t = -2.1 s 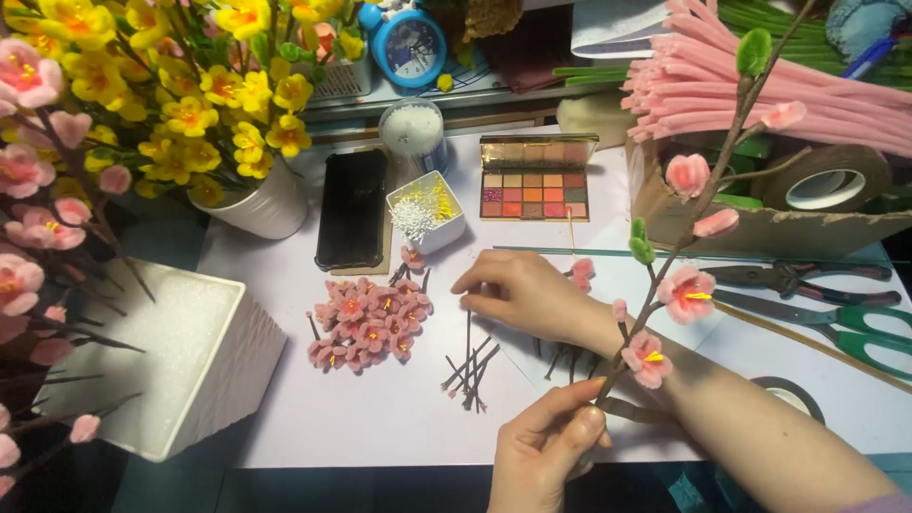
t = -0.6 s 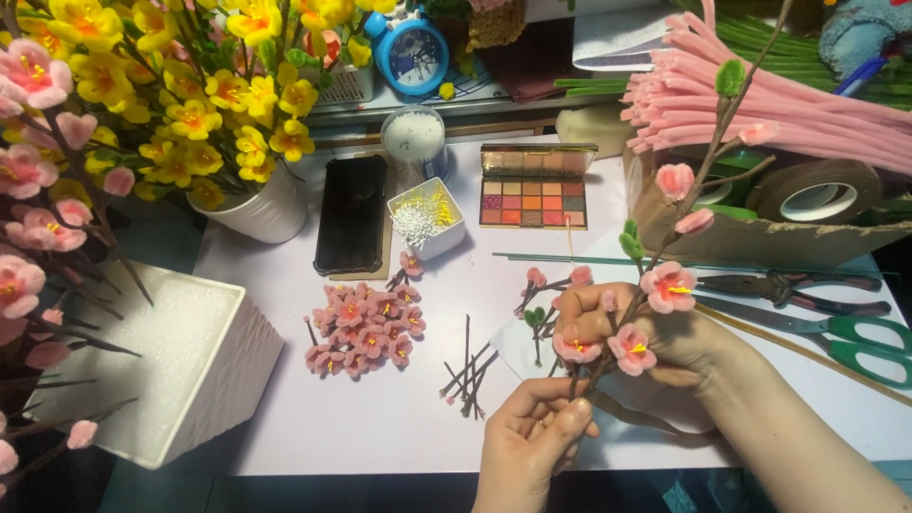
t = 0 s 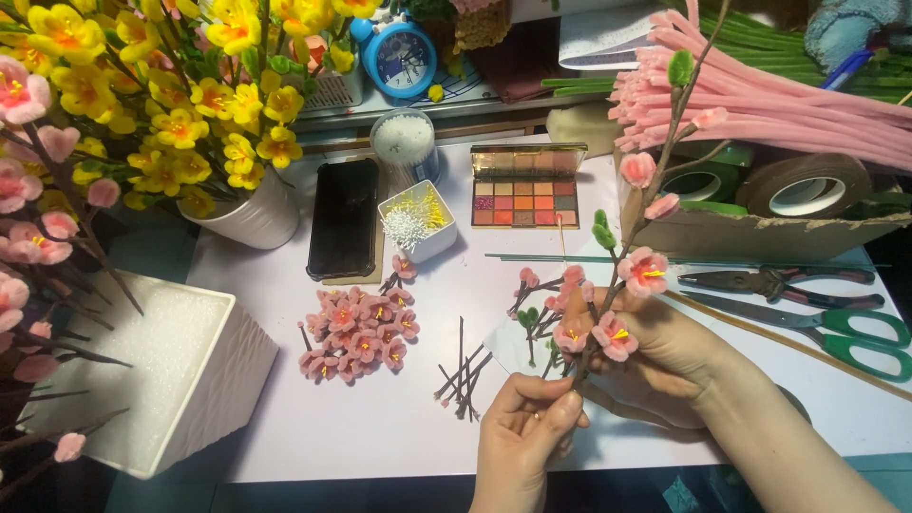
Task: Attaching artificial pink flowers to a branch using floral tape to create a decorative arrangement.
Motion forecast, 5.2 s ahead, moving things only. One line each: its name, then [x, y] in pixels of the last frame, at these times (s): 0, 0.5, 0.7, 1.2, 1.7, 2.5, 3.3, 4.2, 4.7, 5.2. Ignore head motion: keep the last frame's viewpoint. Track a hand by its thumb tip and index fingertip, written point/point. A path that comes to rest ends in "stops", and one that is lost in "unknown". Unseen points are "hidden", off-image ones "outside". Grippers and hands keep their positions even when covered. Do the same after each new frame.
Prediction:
pink blossom branch: [627, 256] [620, 256] [626, 259] [631, 259] [636, 259] [635, 247] [689, 260] [697, 240] [654, 234] [652, 221]
single pink blossom: [571, 336] [566, 337] [569, 338] [572, 350] [580, 348] [577, 339] [608, 370] [603, 332] [601, 309] [619, 327]
left hand: [575, 399]/[567, 396] [569, 392]/[569, 381] [572, 394]/[572, 387] [568, 393]/[572, 389] [578, 390]/[576, 401] [573, 385]/[573, 394] [606, 410]/[608, 422] [591, 384]/[583, 366] [601, 383]/[616, 404] [591, 366]/[603, 385]
right hand: [643, 290]/[557, 290] [625, 295]/[560, 291] [611, 309]/[569, 304] [596, 343]/[605, 350] [583, 376]/[578, 332] [605, 385]/[589, 364] [612, 396]/[621, 395] [603, 369]/[598, 355] [610, 375]/[590, 339] [604, 357]/[584, 349]

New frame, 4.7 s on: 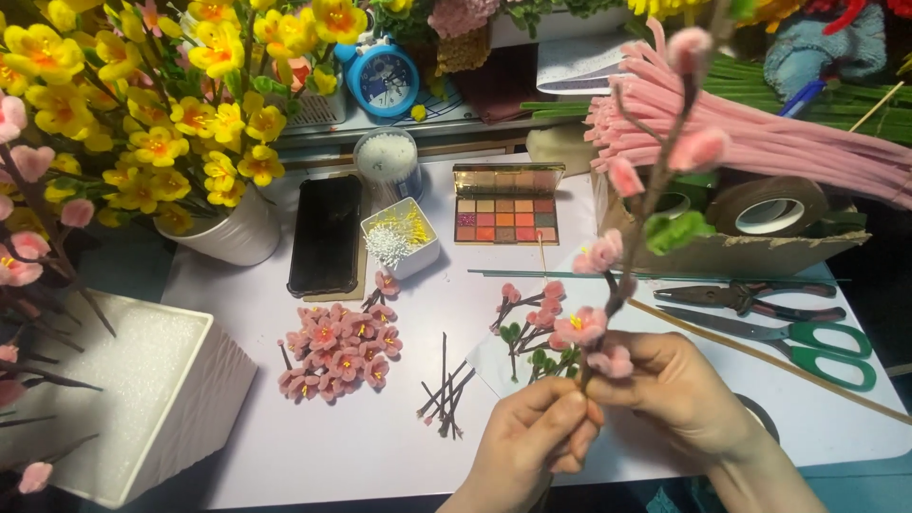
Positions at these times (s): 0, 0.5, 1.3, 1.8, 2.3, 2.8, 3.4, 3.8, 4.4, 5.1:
pink blossom branch: [630, 254] [628, 242] [665, 256] [633, 232] [639, 249] [633, 241] [619, 240] [611, 237] [648, 226] [635, 218]
single pink blossom: [581, 326] [599, 344] [595, 350] [576, 318] [589, 343] [581, 347] [564, 339] [570, 347] [589, 321] [598, 306]
left hand: [582, 400]/[596, 420] [572, 383]/[583, 401] [570, 392]/[583, 408] [567, 375]/[580, 382] [601, 377]/[574, 285] [601, 373]/[555, 288] [590, 360]/[534, 282] [582, 362]/[541, 301] [599, 391]/[561, 327] [564, 372]/[576, 361]
right hand: [590, 391]/[571, 356] [584, 373]/[566, 366] [588, 384]/[575, 361] [578, 364]/[583, 381] [599, 382]/[569, 345] [600, 377]/[584, 360] [591, 376]/[571, 356] [585, 373]/[561, 354] [600, 359]/[584, 354] [584, 360]/[581, 348]

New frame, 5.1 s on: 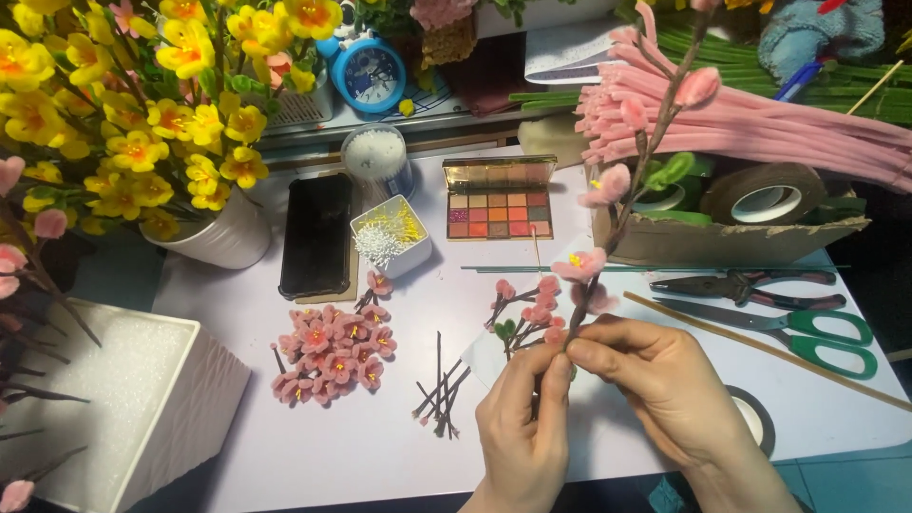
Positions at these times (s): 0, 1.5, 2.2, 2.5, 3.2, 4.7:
pink blossom branch: [627, 207] [591, 225] [580, 244] [510, 238] [523, 272] [510, 285]
single pink blossom: [591, 298] [578, 332] [569, 332] [520, 327] [511, 394] [464, 391]
thin roll of brown floral tape: [735, 422] [735, 422] [735, 422] [703, 424] [745, 391] [745, 391]
left hand: [557, 367]/[569, 355] [547, 384]/[538, 395] [533, 401]/[536, 365] [492, 395]/[492, 360] [472, 451]/[477, 418] [466, 459]/[476, 428]
right hand: [579, 353]/[576, 340] [551, 367]/[540, 349] [536, 386]/[536, 379] [697, 406]/[699, 422] [630, 401]/[623, 368] [450, 399]/[464, 396]

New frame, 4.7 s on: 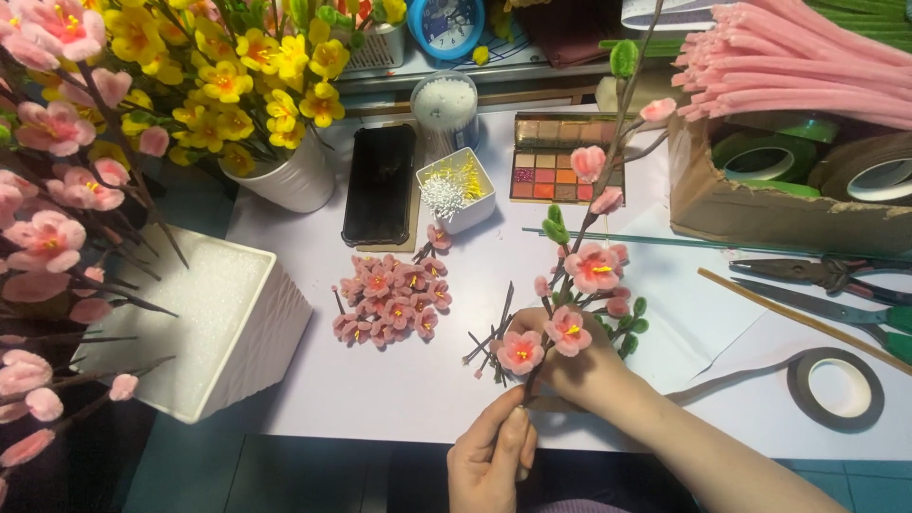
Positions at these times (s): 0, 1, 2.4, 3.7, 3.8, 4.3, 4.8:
pink blossom branch: [580, 249] [600, 251] [622, 218] [610, 201] [615, 208] [614, 211] [650, 212]
single pink blossom: [520, 352] [531, 359] [559, 319] [553, 312] [558, 316] [562, 317] [582, 313]
short brown twig: hidden [460, 297] [609, 346] [580, 339] [587, 344] [603, 343] [606, 342]
left hand: [519, 418]/[529, 390] [524, 424]/[541, 395] [554, 391]/[563, 382] [550, 378]/[557, 377] [553, 381]/[558, 385] [561, 382]/[571, 398] [577, 377]/[577, 401]
right hand: [505, 359]/[519, 357] [474, 304]/[478, 307] [598, 367]/[597, 351] [574, 372]/[566, 355] [574, 377]/[584, 367] [592, 381]/[584, 373] [595, 377]/[590, 375]

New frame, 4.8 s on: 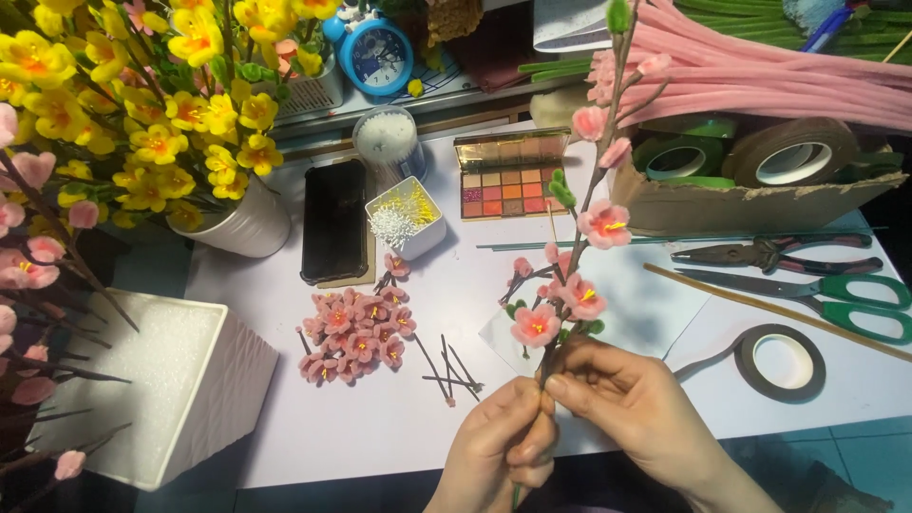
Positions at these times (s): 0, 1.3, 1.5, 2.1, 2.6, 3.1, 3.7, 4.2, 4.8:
pink blossom branch: [584, 221] [634, 224] [633, 222] [631, 214] [614, 213] [611, 209] [616, 203] [627, 221] [657, 221]
single pink blossom: [536, 325] [557, 296] [555, 295] [561, 291] [552, 292] [551, 291] [582, 298] [611, 350] [570, 321]
short brown twig: [561, 349] [570, 331] [569, 326] [569, 329] [561, 331] [554, 331] [566, 327] [572, 362] [576, 357]
left hand: [538, 388]/[541, 412] [546, 378]/[538, 383] [548, 377]/[540, 378] [546, 379]/[550, 382] [543, 377]/[543, 397] [544, 377]/[548, 387] [557, 372]/[557, 376] [557, 404]/[547, 420] [555, 401]/[553, 429]
right hand: [555, 385]/[551, 384] [561, 370]/[561, 358] [557, 370]/[561, 358] [561, 374]/[576, 338] [558, 375]/[563, 349] [559, 371]/[551, 347] [569, 367]/[565, 366] [571, 390]/[562, 385] [571, 402]/[563, 395]

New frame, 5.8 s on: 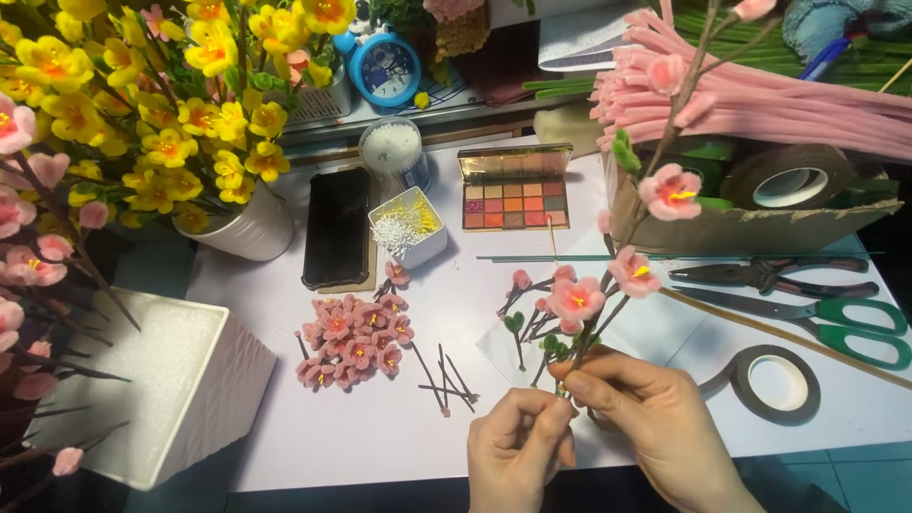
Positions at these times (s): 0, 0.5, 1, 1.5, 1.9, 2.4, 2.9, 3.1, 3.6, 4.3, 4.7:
pink blossom branch: [648, 197] [643, 208] [658, 194] [623, 201] [631, 206] [622, 207] [613, 208] [613, 207] [645, 210] [618, 213] [601, 211]
single pink blossom: [576, 299] [631, 313] [583, 293] [581, 291] [578, 287] [575, 292] [573, 296] [573, 297] [587, 292] [575, 300] [567, 299]
short brown twig: [589, 339] [589, 340] [595, 338] [587, 345] [614, 359] [621, 349] [625, 345] [625, 343] [616, 343] [623, 348] hidden
left hand: [563, 403]/[568, 423] [568, 412]/[567, 433] [574, 412]/[574, 432] [601, 352]/[580, 335] [618, 363]/[610, 360] [627, 360]/[615, 369] [640, 356]/[638, 332] [636, 359]/[636, 328] [629, 359]/[615, 331] [620, 362]/[632, 346] [617, 365]/[645, 342]
right hand: [573, 382]/[564, 387] [575, 390]/[570, 386] [575, 397]/[574, 397] [580, 391]/[579, 405] [590, 379]/[577, 377] [591, 380]/[579, 385] [594, 378]/[585, 382] [595, 380]/[579, 375] [589, 379]/[576, 382] [593, 384]/[587, 397] [587, 394]/[580, 391]

